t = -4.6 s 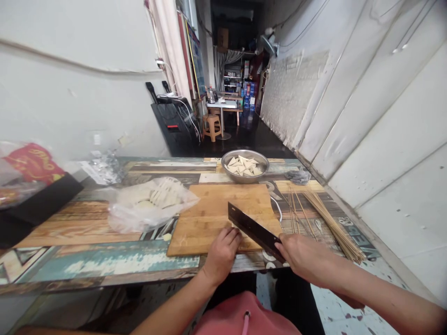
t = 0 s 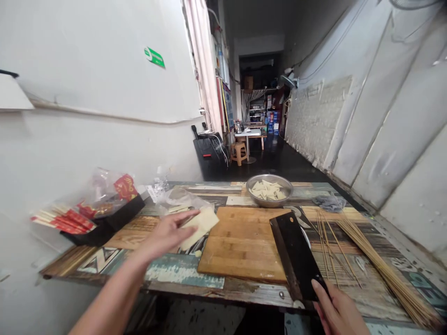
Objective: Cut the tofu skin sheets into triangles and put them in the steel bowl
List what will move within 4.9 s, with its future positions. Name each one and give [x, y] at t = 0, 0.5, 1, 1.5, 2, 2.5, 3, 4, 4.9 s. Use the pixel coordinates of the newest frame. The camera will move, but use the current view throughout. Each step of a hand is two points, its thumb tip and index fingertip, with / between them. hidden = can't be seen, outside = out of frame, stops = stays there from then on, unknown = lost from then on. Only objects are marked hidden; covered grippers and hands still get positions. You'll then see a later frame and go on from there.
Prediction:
black cleaver: [298, 258] [302, 257] [306, 260] [297, 250] [289, 259] [282, 253] [279, 260] [276, 246] [314, 256]
pale tofu skin sheet: [200, 224] [232, 218] [229, 208] [269, 250] [266, 255] [264, 255] [260, 256] [255, 257] [253, 230]
left hand: [197, 224]/[199, 210] [232, 227]/[228, 217] [226, 206]/[228, 206] [265, 254]/[261, 241] [269, 263]/[267, 256] [266, 263]/[266, 256] [257, 268]/[261, 262] [255, 264]/[256, 259] [258, 229]/[261, 228]
right hand: [313, 281]/[315, 301] [318, 284]/[321, 302] [324, 286]/[327, 308] [323, 273]/[327, 285] [315, 275]/[321, 289] [304, 269]/[314, 282] [306, 279]/[312, 292] [300, 268]/[302, 275] [333, 284]/[336, 302]

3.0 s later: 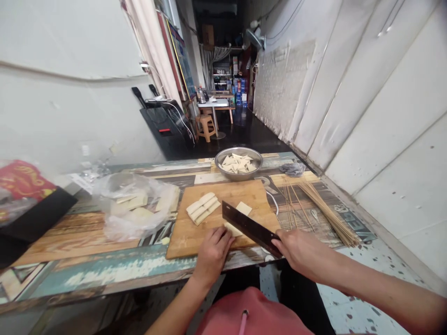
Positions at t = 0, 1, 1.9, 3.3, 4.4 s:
black cleaver: [252, 229] [249, 217] [282, 218] [258, 225] [271, 209]
pale tofu skin sheet: [234, 229] [229, 231] [226, 205] hidden hidden
square tofu skin piece: [244, 209] [244, 209] [244, 209] [238, 222] [238, 222]
left hand: [232, 240]/[235, 233] [229, 237]/[231, 232] [231, 204]/[233, 202] [234, 235]/[241, 227] [235, 230]/[241, 221]
right hand: [276, 239]/[281, 248] [271, 232]/[273, 236] [298, 237]/[299, 250] [279, 235]/[284, 246] [288, 226]/[290, 239]

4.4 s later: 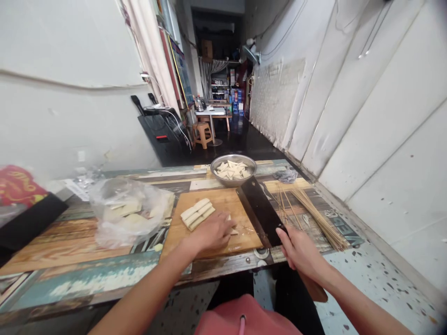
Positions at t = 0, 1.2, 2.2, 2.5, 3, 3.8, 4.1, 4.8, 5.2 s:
black cleaver: [263, 213] [269, 225] [256, 228] [256, 229] [256, 231] [247, 233] [246, 233] [256, 208] [267, 215]
pale tofu skin sheet: [195, 208] [197, 208] [238, 227] [236, 229] [235, 230] [226, 229] [225, 229] [225, 232] [226, 214]
left hand: [228, 234]/[234, 226] [196, 212]/[200, 205] [236, 237]/[235, 225] [240, 236]/[235, 227] [241, 237]/[236, 230] [224, 244]/[230, 236] [224, 244]/[229, 236] [223, 234]/[226, 236] [221, 217]/[228, 215]
right hand: [278, 229]/[280, 242] [282, 242]/[285, 255] [276, 238]/[278, 247] [275, 239]/[278, 251] [273, 240]/[278, 250] [267, 243]/[270, 253] [266, 241]/[272, 252] [275, 224]/[277, 236] [281, 232]/[285, 246]

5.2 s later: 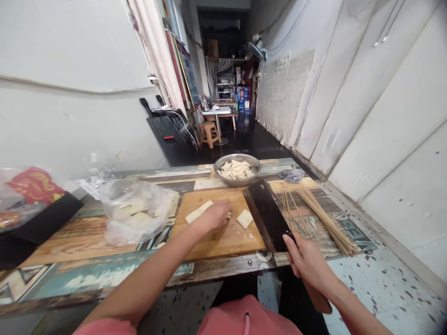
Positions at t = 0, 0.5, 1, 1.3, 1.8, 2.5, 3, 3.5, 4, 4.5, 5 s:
black cleaver: [269, 217] [276, 219] [270, 221] [268, 228] [267, 228] [270, 205] [283, 217] [279, 220] [267, 224] [256, 227] [249, 227]
pale tofu skin sheet: [228, 215] [235, 162] hidden hidden hidden hidden hidden hidden hidden hidden hidden
pale tofu skin sheet: [199, 211] [199, 211] [199, 211] [199, 211] [199, 211] [199, 211] [199, 211] [199, 211] [203, 210] [232, 225] [231, 227]
square tofu skin piece: [244, 219] [244, 219] [249, 224] [249, 225] [248, 224] [248, 222] [246, 221] [232, 164] hidden hidden hidden
left hand: [223, 217]/[230, 216] [239, 171]/[237, 157] [254, 237]/[250, 234] [251, 233]/[251, 234] [252, 233]/[252, 234] [247, 229]/[250, 219] [241, 229]/[245, 221] [237, 171]/[235, 156] [200, 214]/[201, 202] [236, 237]/[235, 228] [231, 235]/[235, 228]
right hand: [284, 235]/[288, 250] [290, 239]/[290, 251] [289, 238]/[289, 248] [288, 239]/[290, 250] [286, 240]/[289, 251] [289, 226]/[288, 234] [298, 236]/[302, 252] [293, 240]/[296, 253] [283, 245]/[285, 260] [276, 239]/[278, 249] [268, 234]/[274, 243]

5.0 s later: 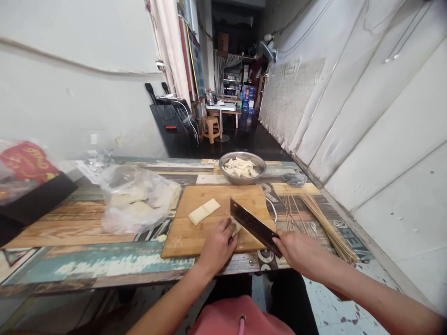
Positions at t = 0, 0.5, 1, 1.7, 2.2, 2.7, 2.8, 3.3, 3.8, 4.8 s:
black cleaver: [256, 227] [255, 221] [249, 231] [243, 228] [261, 209] [277, 217] [279, 219] [282, 220] [271, 224] [251, 225]
pale tofu skin sheet: [235, 225] [232, 228] [229, 227] [228, 228] [228, 228] [237, 205] [237, 197] hidden hidden hidden
square tofu skin piece: hidden hidden [242, 213] [242, 213] [242, 213] [242, 213] [242, 213] [242, 213] [242, 227] [237, 224]
left hand: [235, 234]/[239, 227] [230, 237]/[233, 232] [226, 241]/[231, 234] [223, 240]/[230, 234] [221, 231]/[228, 227] [230, 209]/[234, 208] [232, 201]/[235, 200] [250, 203]/[246, 191] [237, 233]/[241, 229] [231, 236]/[238, 230]
right hand: [276, 236]/[280, 246] [275, 234]/[277, 241] [271, 241]/[275, 249] [266, 239]/[271, 245] [282, 228]/[280, 229] [291, 237]/[291, 248] [293, 239]/[292, 249] [295, 240]/[295, 251] [288, 243]/[289, 253] [270, 239]/[275, 250]

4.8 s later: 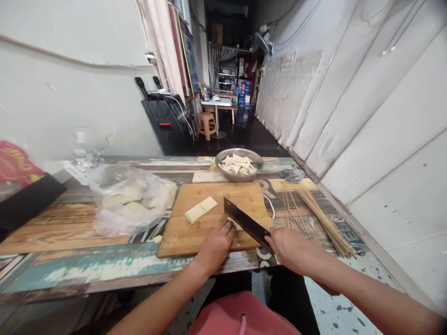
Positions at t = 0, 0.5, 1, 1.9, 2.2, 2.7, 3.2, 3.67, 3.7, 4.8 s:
black cleaver: [249, 224] [267, 213] [280, 224] [248, 224] [243, 227] [237, 221] [258, 222] [233, 229] [232, 229] [230, 223]
pale tofu skin sheet: [201, 209] [201, 209] [201, 209] [226, 226] [225, 230] [223, 230] [216, 221] [212, 231] stops
square tofu skin piece: [235, 223] [239, 227] [235, 177] hidden hidden hidden hidden hidden hidden hidden
left hand: [229, 235]/[236, 229] [231, 232]/[245, 225] [240, 175]/[242, 176] [228, 233]/[225, 227] [228, 235]/[227, 229] [224, 234]/[223, 225] [220, 226]/[215, 216] [208, 238]/[213, 235] stops
right hand: [269, 238]/[274, 248] [286, 232]/[287, 245] [295, 243]/[294, 256] [268, 237]/[268, 243] [263, 236]/[266, 244] [256, 230]/[259, 237] [275, 239]/[275, 251] [254, 240]/[254, 248] [252, 240]/[253, 248] [252, 235]/[253, 240]

